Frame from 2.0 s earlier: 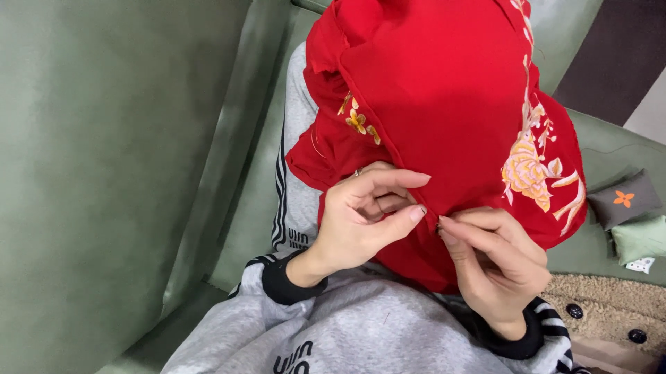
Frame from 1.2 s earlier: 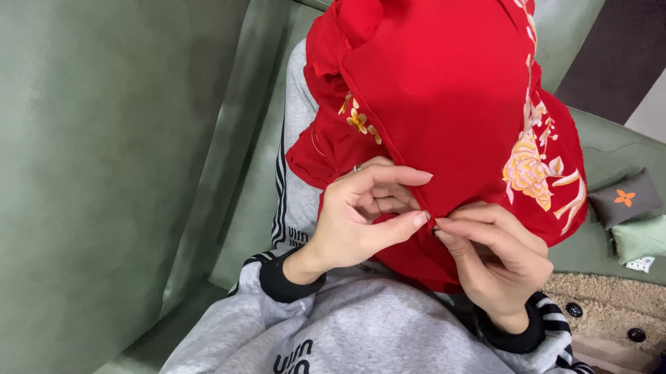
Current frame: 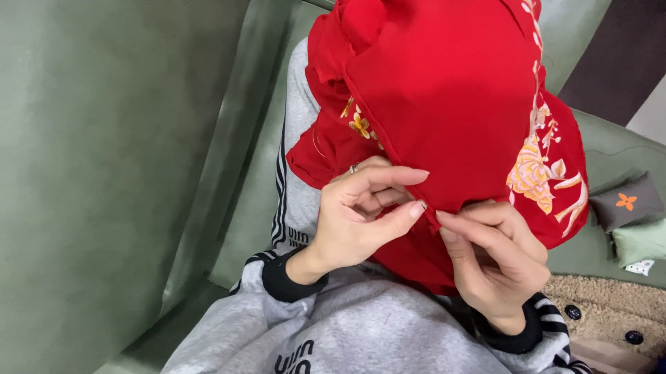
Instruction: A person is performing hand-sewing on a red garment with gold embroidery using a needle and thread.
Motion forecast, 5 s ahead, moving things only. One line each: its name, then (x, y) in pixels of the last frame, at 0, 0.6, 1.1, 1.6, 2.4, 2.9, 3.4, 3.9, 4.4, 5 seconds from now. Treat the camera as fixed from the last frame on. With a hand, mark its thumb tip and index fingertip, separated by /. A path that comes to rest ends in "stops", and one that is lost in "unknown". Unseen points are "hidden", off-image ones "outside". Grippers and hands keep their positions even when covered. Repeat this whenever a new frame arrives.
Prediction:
sewing needle with thread: (434, 215) (434, 216) (434, 216) (434, 215) (433, 208) (433, 202) (433, 205) (435, 207) (434, 208) (428, 199)
left hand: (421, 209)/(420, 174) (421, 213)/(420, 172) (422, 213)/(419, 174) (423, 214)/(420, 175) (426, 213)/(422, 162) (415, 197)/(415, 162) (420, 204)/(419, 163) (421, 205)/(417, 165) (423, 208)/(421, 159) (424, 199)/(430, 162)
right hand: (444, 222)/(447, 213) (444, 222)/(447, 216) (448, 222)/(447, 217) (442, 222)/(447, 216) (448, 206)/(447, 206) (451, 201)/(446, 200) (451, 202)/(447, 202) (450, 203)/(449, 205) (453, 200)/(448, 206) (435, 190)/(452, 196)

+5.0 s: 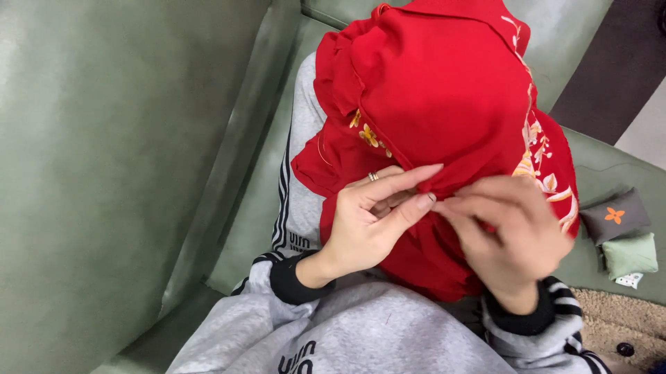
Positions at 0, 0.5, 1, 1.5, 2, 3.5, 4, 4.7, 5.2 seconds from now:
red garment with gold embroidery: (435, 131) (424, 141) (418, 141) (417, 141) (427, 143) (429, 144) (415, 163) (411, 151) (413, 151)
sewing needle with thread: (433, 203) (442, 179) (425, 195) (427, 166) (495, 52) (459, 242) (414, 232) (401, 229) (400, 233)
left hand: (429, 201)/(436, 168) (439, 199)/(438, 169) (432, 197)/(436, 168) (455, 221)/(434, 168) (455, 220)/(437, 159) (426, 221)/(431, 188) (389, 232)/(392, 213) (388, 226)/(387, 200) (390, 235)/(389, 205)
right hand: (439, 195)/(456, 200) (459, 165)/(464, 177) (429, 194)/(434, 184) (441, 150)/(449, 155) (513, 21)/(514, 62) (470, 236)/(473, 228) (424, 232)/(427, 233) (412, 234)/(412, 226) (414, 235)/(412, 232)

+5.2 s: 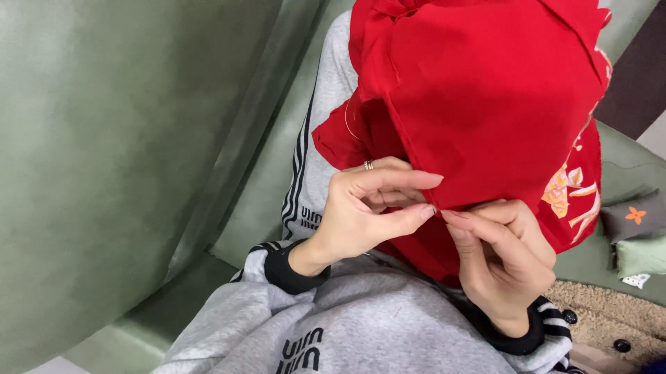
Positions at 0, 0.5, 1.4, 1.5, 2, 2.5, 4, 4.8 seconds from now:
left hand: (431, 214)/(435, 180) (434, 218)/(435, 181) (431, 196)/(431, 173) (429, 200)/(431, 172) (428, 208)/(429, 174) (428, 212)/(430, 169) (420, 194)/(416, 167) (423, 203)/(424, 165)
right hand: (454, 215)/(454, 212) (445, 219)/(453, 215) (444, 215)/(452, 205) (449, 214)/(451, 207) (442, 220)/(450, 212) (440, 220)/(450, 215) (444, 209)/(446, 204) (454, 210)/(449, 206)

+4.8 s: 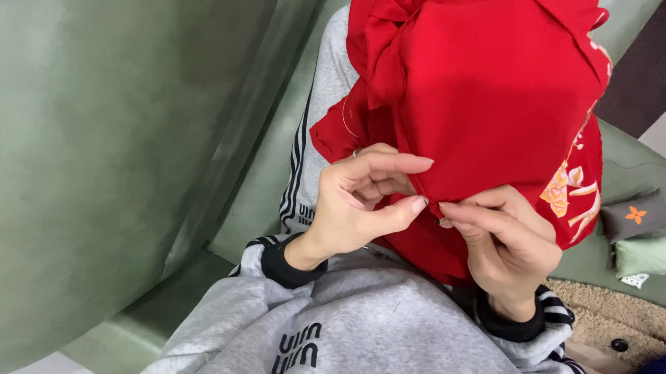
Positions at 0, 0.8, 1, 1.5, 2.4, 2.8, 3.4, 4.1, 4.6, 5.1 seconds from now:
sewing needle with thread: (435, 206) (434, 207) (434, 206) (436, 208) (431, 191) (430, 192) (430, 194) (438, 192) (445, 183) (487, 137)
left hand: (423, 204)/(424, 164) (425, 208)/(424, 164) (424, 207)/(422, 167) (428, 210)/(428, 165) (416, 188)/(413, 153) (417, 191)/(416, 158) (417, 193)/(411, 159) (426, 197)/(435, 156) (434, 181)/(448, 159) (463, 201)/(459, 147)
right hand: (454, 211)/(449, 206) (444, 208)/(446, 206) (441, 205)/(446, 205) (451, 202)/(451, 207) (451, 196)/(446, 193) (445, 197)/(445, 193) (446, 198)/(444, 195) (453, 180)/(451, 187) (453, 172)/(469, 164) (518, 107)/(518, 130)

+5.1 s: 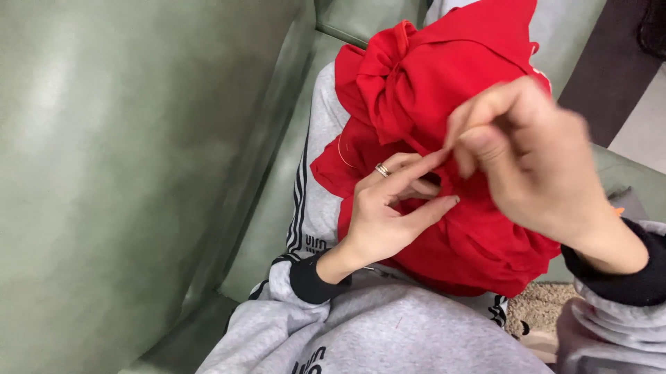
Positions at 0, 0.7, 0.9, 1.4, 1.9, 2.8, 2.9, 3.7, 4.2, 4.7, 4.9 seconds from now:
red garment with gold embroidery: (435, 137) (434, 136) (442, 138) (466, 129) (477, 110) (472, 107) stops
sewing needle with thread: (456, 140) (440, 145) (500, 111) (521, 148) (470, 162) (461, 171) (460, 172) (462, 178) (464, 170) stops
left hand: (451, 200)/(439, 155) (456, 208)/(438, 156) (465, 212)/(449, 155) (477, 201)/(466, 149) (446, 161)/(445, 128) (453, 169)/(453, 136) (453, 170)/(454, 135) (458, 176)/(456, 132) (451, 169)/(448, 131) (446, 164)/(445, 134) (445, 165)/(447, 134)
right hand: (473, 116)/(477, 132) (451, 140)/(448, 140) (501, 105)/(508, 102) (551, 132)/(546, 144) (481, 168)/(481, 159) (467, 178)/(472, 166) (470, 177)/(473, 168) (465, 176)/(474, 174) (465, 174)/(475, 165) (472, 176)/(470, 170) (473, 176)/(470, 171)

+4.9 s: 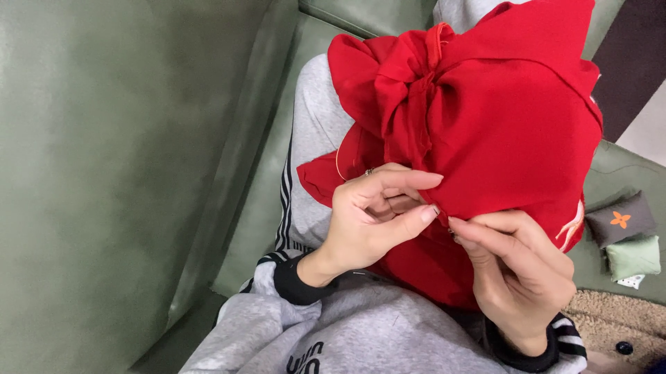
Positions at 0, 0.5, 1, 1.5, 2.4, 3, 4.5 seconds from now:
sewing needle with thread: (446, 220) (446, 220) (447, 222) (450, 217) (442, 218) (444, 223) (447, 205)
left hand: (431, 215)/(433, 181) (434, 219)/(435, 177) (436, 225)/(431, 176) (436, 221)/(432, 181) (429, 219)/(428, 182) (433, 225)/(428, 176) (448, 206)/(454, 189)
right hand: (462, 227)/(459, 222) (461, 226)/(461, 222) (462, 222)/(461, 222) (462, 227)/(464, 215) (460, 228)/(458, 219) (457, 226)/(458, 224) (455, 197)/(473, 191)

